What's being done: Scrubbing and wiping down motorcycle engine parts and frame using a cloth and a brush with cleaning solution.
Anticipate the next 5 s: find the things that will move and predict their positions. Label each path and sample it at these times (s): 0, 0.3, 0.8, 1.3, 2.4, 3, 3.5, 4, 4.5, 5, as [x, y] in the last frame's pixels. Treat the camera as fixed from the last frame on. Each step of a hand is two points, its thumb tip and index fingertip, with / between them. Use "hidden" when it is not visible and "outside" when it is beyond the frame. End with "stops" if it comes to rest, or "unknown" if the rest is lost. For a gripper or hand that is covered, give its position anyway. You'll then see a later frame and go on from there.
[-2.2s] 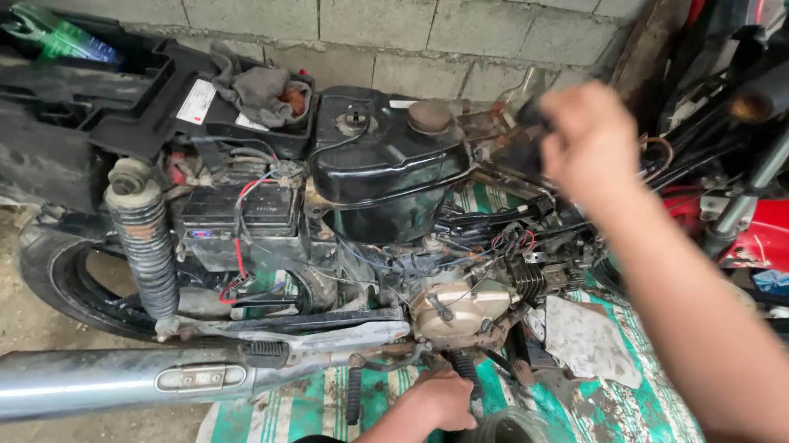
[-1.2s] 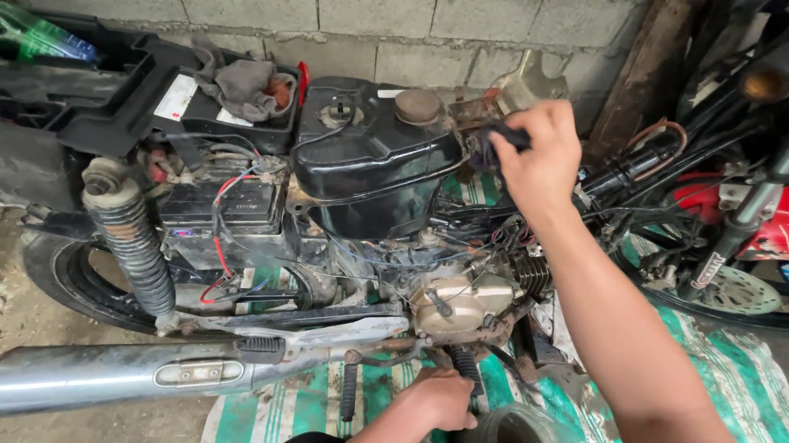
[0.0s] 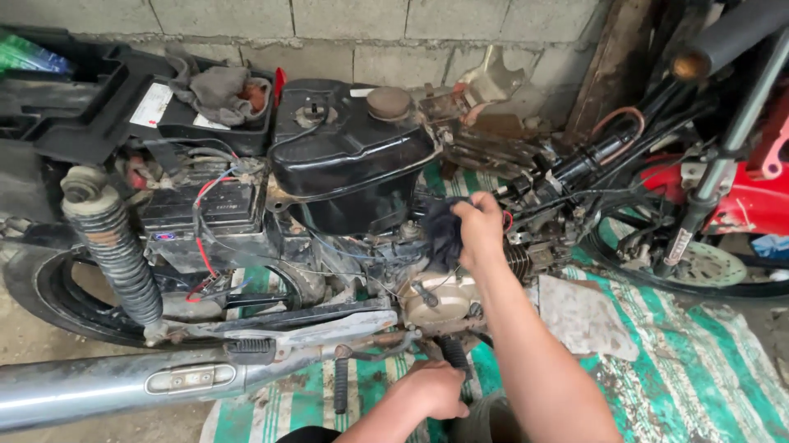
dark navy cloth: [443, 229] [420, 191] [422, 124] [427, 164] [422, 150] [430, 152] [435, 144] [421, 140] [466, 95] [517, 53]
left hand: [461, 414]/[450, 386] [458, 419]/[444, 399] [459, 422]/[450, 394] [456, 415]/[447, 391] [460, 408]/[452, 394] [462, 416]/[449, 401] [458, 426]/[446, 403] [468, 415]/[451, 394] stops
right hand: [460, 209]/[468, 204] [429, 172]/[444, 159] [352, 193]/[417, 131] [375, 132]/[418, 105] [350, 59]/[396, 122] [430, 107]/[426, 101] [452, 98]/[454, 97] [436, 103]/[438, 98] [475, 78]/[474, 57] [533, 60]/[534, 48]

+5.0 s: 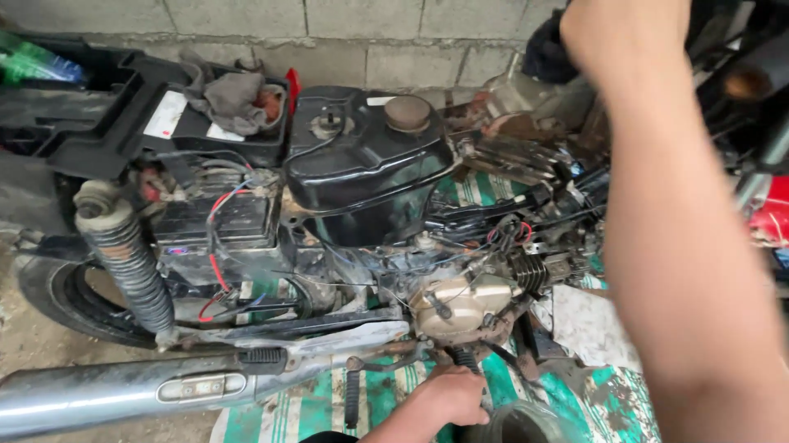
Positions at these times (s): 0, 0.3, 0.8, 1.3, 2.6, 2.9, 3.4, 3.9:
dark navy cloth: [547, 52] [488, 214] [442, 154] [467, 191] [441, 161] [452, 183] [449, 160] [455, 162]
left hand: [482, 420]/[470, 397] [486, 421]/[476, 392] [486, 425]/[476, 402] [484, 422]/[472, 396] [488, 416]/[483, 406] [482, 419]/[474, 411] [489, 422]/[476, 394] [494, 424]/[479, 400]
right hand: [565, 59]/[567, 46] [515, 187]/[522, 181] [395, 197]/[451, 145] [491, 183]/[488, 170] [447, 159]/[450, 141] [464, 182]/[466, 153] [457, 173]/[454, 145] [466, 179]/[462, 157]

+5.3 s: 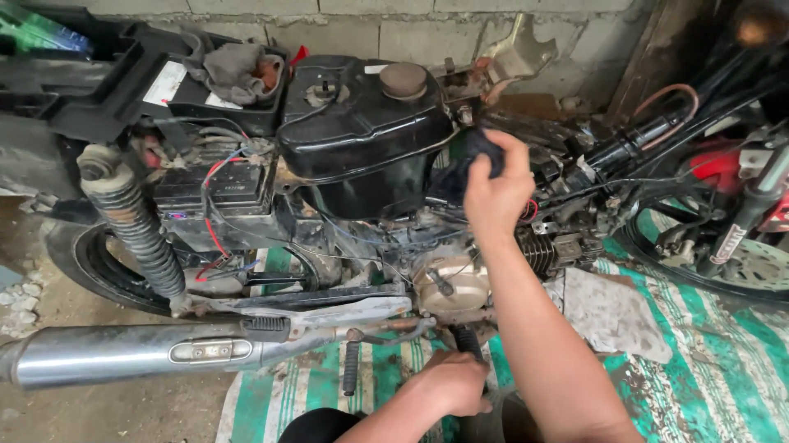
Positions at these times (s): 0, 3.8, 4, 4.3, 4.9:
clear plastic tub of cleaning solution: [508, 418] [513, 421] [510, 414] outside [293, 428]
left hand: [485, 409]/[472, 384] [507, 416]/[502, 407] [492, 424]/[481, 426] outside [246, 406]/[249, 403]

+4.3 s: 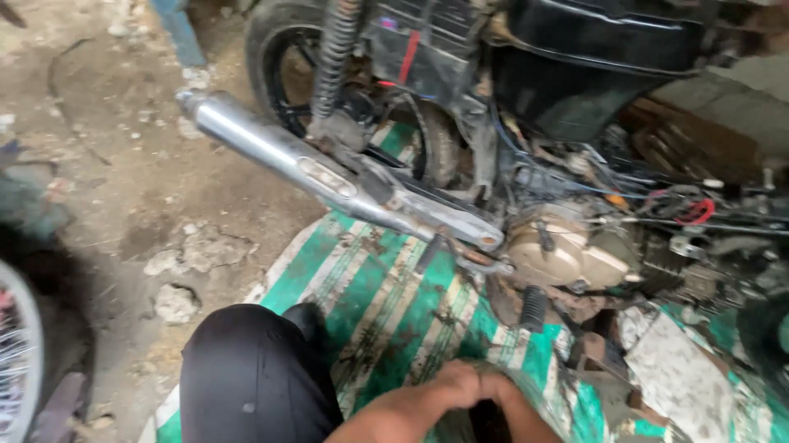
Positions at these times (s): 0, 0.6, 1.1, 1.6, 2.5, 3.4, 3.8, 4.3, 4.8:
dark navy cloth: hidden hidden hidden hidden [305, 213] [317, 67] outside outside outside
clear plastic tub of cleaning solution: [487, 412] [359, 298] [324, 252] [301, 252] [301, 252] [301, 252] [297, 251] [309, 251] [308, 247]
left hand: [464, 390]/[457, 394] [335, 260]/[335, 261] [294, 223]/[295, 222] [274, 237]/[267, 229] [291, 221]/[299, 201] [287, 171]/[285, 182] [289, 203]/[287, 195] [293, 221]/[296, 210] [288, 221]/[289, 210]
right hand: [458, 397]/[463, 387] [373, 324]/[368, 313] [316, 298]/[328, 291] [308, 238]/[313, 243] [315, 226]/[326, 213] [334, 58]/[335, 59] [310, 20]/outside [309, 4]/outside outside

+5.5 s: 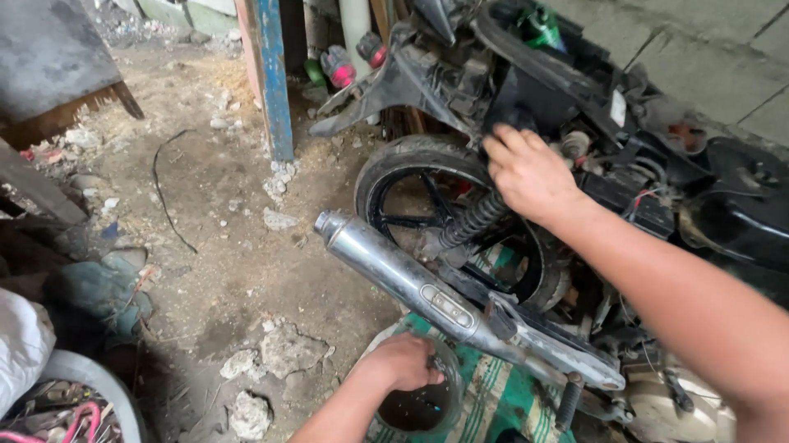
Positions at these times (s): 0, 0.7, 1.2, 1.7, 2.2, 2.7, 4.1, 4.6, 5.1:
dark navy cloth: [503, 123] [426, 90] [400, 115] [409, 70] [416, 81] [417, 67] [445, 101] [441, 84] [451, 70]
clear plastic tub of cleaning solution: [417, 391] [430, 390] [438, 382] [435, 381] [434, 381] [432, 379] [427, 388] stops
left hand: [436, 379]/[424, 361] [432, 375]/[425, 347] [436, 375]/[428, 355] [434, 374]/[426, 350] [431, 369]/[428, 345] [433, 369]/[426, 342] [427, 370]/[423, 346] stops
right hand: [498, 171]/[494, 150] [396, 152]/[413, 88] [385, 149]/[387, 144] [390, 114]/[416, 60] [412, 112]/[406, 85] [390, 107]/[420, 56] [421, 143]/[448, 108] [433, 118]/[450, 94] [427, 112]/[440, 84]

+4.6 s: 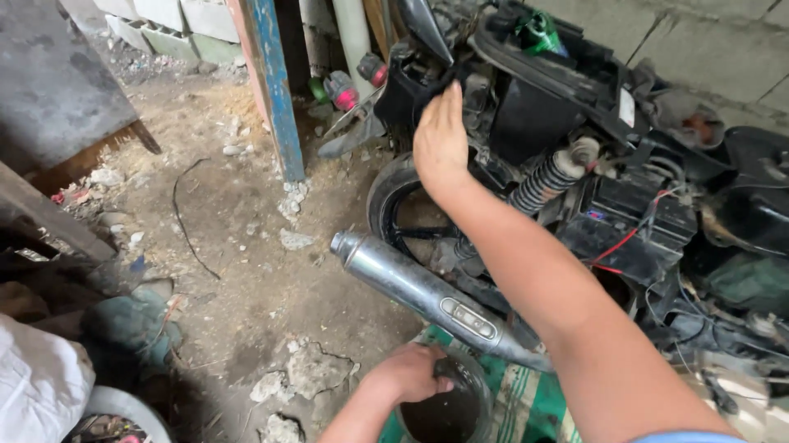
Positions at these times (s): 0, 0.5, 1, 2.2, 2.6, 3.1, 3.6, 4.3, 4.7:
dark navy cloth: [434, 94] [443, 79] [443, 142] [464, 82] [460, 75] [468, 102] [459, 102] [425, 106] [416, 216]
right hand: [429, 128]/[443, 102] [421, 124]/[432, 95] [436, 165]/[444, 157] [430, 127]/[457, 79] [445, 104]/[454, 83] [423, 187]/[463, 139] [409, 168]/[446, 124] [426, 147]/[424, 140] [428, 211]/[433, 191]

